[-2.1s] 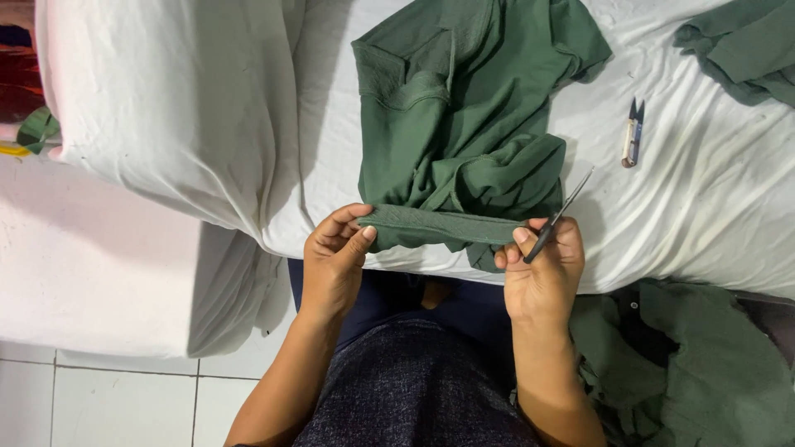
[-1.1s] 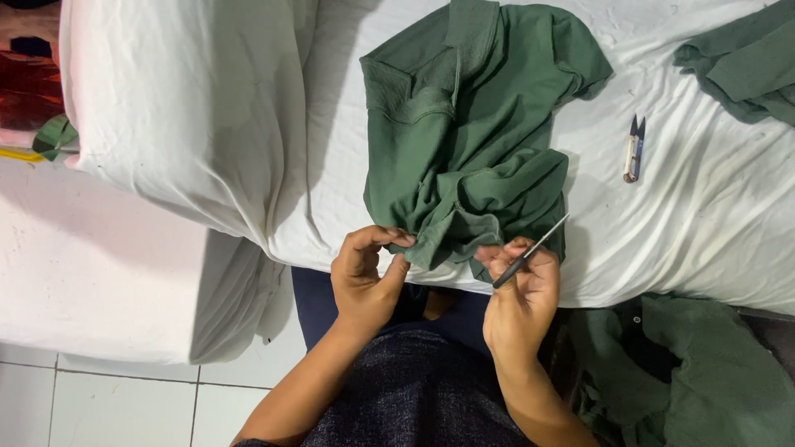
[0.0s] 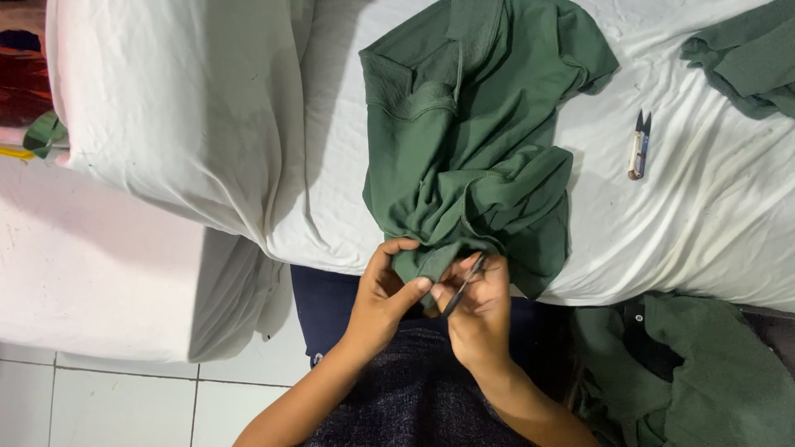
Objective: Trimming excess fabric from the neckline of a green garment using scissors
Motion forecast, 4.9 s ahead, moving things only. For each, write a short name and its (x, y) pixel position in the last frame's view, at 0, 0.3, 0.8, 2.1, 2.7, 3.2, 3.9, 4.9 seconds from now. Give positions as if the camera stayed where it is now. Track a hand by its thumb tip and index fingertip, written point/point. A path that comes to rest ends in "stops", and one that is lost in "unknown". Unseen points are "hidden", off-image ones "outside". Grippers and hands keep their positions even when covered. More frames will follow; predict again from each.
black-handled scissors: (465, 284) (497, 271) (518, 266) (538, 273) (529, 267) (497, 277) (471, 275) (468, 276)
left hand: (426, 278)/(414, 242) (408, 279)/(392, 259) (384, 268)/(365, 243) (474, 254)/(482, 241) (478, 276)/(475, 248) (467, 276)/(460, 241) (439, 256)/(437, 240) (447, 260)/(435, 250)
right hand: (426, 286)/(464, 266) (465, 271)/(499, 260) (491, 267)/(515, 259) (501, 267)/(533, 256) (493, 264)/(529, 252) (472, 272)/(504, 263) (462, 287)/(491, 285) (469, 294)/(493, 286)

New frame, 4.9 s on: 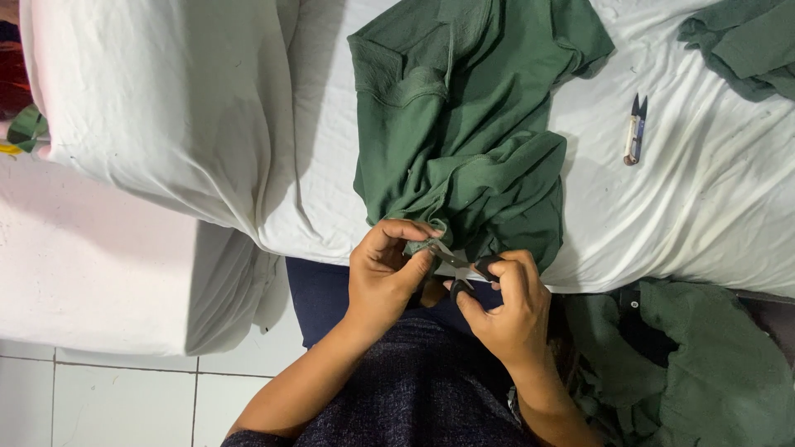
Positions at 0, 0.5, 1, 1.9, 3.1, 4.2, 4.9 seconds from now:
black-handled scissors: (462, 266) (464, 266) (469, 268) (461, 294) (456, 265) (485, 262) (483, 284)
left hand: (439, 250)/(427, 239) (438, 248)/(425, 245) (437, 248)/(430, 234) (424, 243)/(408, 236) (426, 246)/(410, 239) (458, 267)/(445, 225) (471, 259)/(436, 218)
right hand: (463, 283)/(487, 276) (466, 283)/(489, 279) (464, 273)/(486, 281) (468, 320)/(453, 324) (441, 295)/(468, 284) (451, 268)/(497, 250) (451, 285)/(482, 271)

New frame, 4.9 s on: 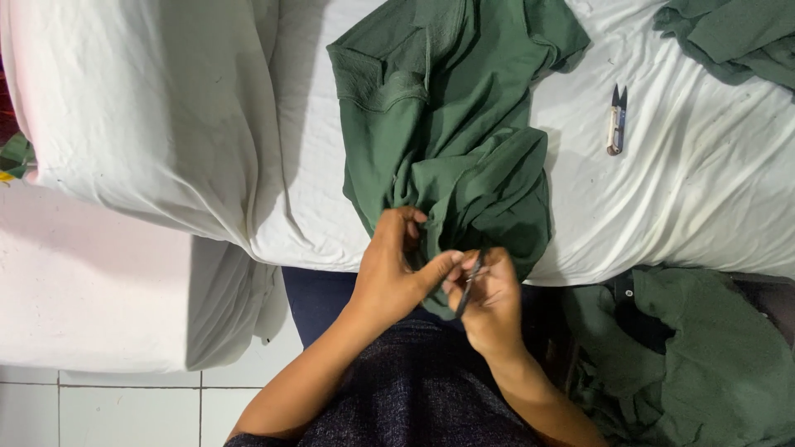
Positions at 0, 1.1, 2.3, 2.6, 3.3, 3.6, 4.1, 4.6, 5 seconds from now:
black-handled scissors: (472, 281) (437, 263) (519, 222) (512, 223) (512, 223) (542, 221) (552, 231) (547, 228) (659, 155)
left hand: (457, 257)/(421, 218) (407, 233)/(417, 233) (429, 251)/(421, 235) (427, 240)/(429, 237) (424, 270)/(426, 269) (389, 252)/(413, 252) (378, 213)/(380, 219) (283, 192)/(289, 199) (237, 145)/(247, 154)
right hand: (441, 284)/(471, 268) (419, 278)/(450, 271) (467, 221)/(488, 201) (461, 224)/(483, 204) (467, 215)/(487, 201) (493, 223)/(510, 208) (508, 234)/(525, 220) (503, 228)/(522, 229) (598, 144)/(626, 151)

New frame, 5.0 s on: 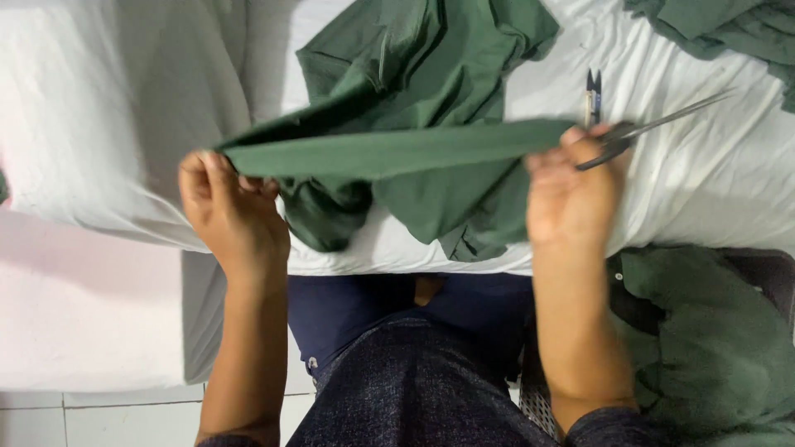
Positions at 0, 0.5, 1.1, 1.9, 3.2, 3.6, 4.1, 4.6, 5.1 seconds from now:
green polo shirt: (416, 130) (405, 132) (407, 133) (401, 134) stops
black-handled scissors: (627, 137) (535, 215) (566, 205) (506, 247) (510, 232) (487, 235) (459, 247) stops
left hand: (206, 157)/(217, 165) (205, 196)/(214, 201) (207, 206)/(221, 215) (455, 233)/(459, 219) (403, 207)/(410, 207) (456, 236)/(455, 213) (441, 220)/(440, 208) stops
right hand: (567, 131)/(595, 135) (508, 212)/(528, 213) (532, 193)/(557, 201) (467, 237)/(500, 227) (482, 221)/(510, 217) (456, 230)/(481, 220) (438, 261)/(466, 259) stops

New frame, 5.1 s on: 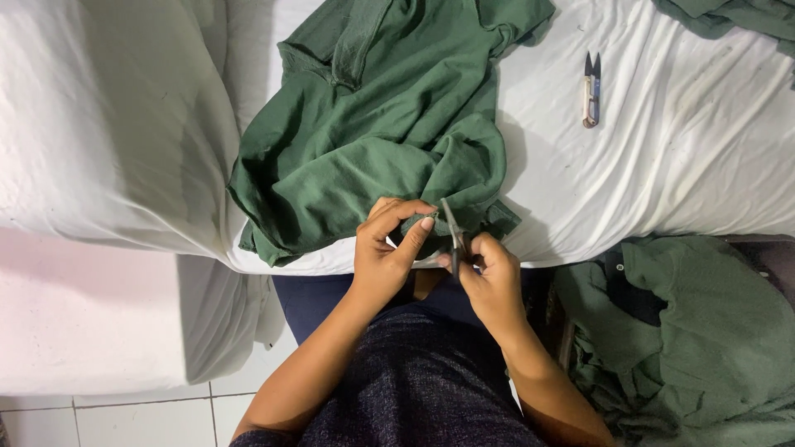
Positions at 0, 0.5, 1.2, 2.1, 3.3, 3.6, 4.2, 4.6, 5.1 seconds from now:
green polo shirt: (384, 134) (383, 135) (383, 135) (383, 135) (405, 121) stops
black-handled scissors: (457, 241) (452, 245) (467, 245) (480, 241) (426, 198) (364, 154) (451, 213) (449, 203) (470, 204)
left hand: (432, 217)/(433, 209) (432, 217)/(432, 210) (427, 214)/(432, 211) (430, 217)/(435, 213) (337, 236)/(317, 207) (365, 241)/(353, 215) (366, 231)/(340, 196) (378, 232)/(357, 194) (345, 231)/(337, 194)
right hand: (437, 256)/(459, 262) (436, 264)/(461, 262) (449, 262)/(476, 259) (459, 254)/(480, 251) (395, 206)/(424, 184) (347, 181)/(379, 157) (437, 214)/(458, 205) (423, 204)/(460, 191) (434, 204)/(461, 193)

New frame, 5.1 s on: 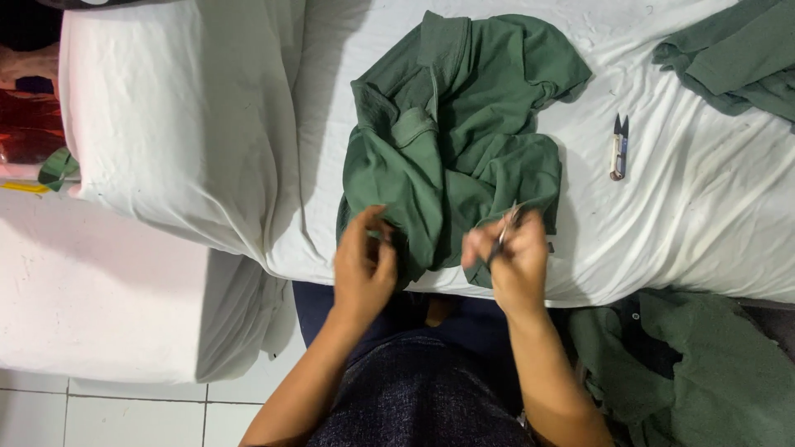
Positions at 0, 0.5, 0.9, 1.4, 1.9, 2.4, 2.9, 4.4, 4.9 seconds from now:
green polo shirt: (455, 149) (456, 151) (457, 148) (459, 154) (460, 154) (481, 163) (485, 159) stops
black-handled scissors: (504, 233) (460, 230) (506, 264) (449, 250) (501, 249) (596, 230) (600, 154) (477, 277) (473, 268)
left hand: (385, 244)/(384, 209) (370, 224)/(347, 185) (384, 227)/(351, 187) (401, 257)/(390, 235) (376, 213)/(350, 179) (404, 190)/(405, 185) (390, 202)/(400, 204) (432, 232)/(423, 227) (439, 238)/(424, 229)
right hand: (471, 229)/(497, 222) (448, 232)/(466, 224) (472, 252)/(502, 251) (423, 254)/(455, 237) (475, 236)/(505, 234) (560, 212)/(600, 225) (572, 150)/(619, 147) (447, 292)/(471, 256) (456, 284)/(488, 285)

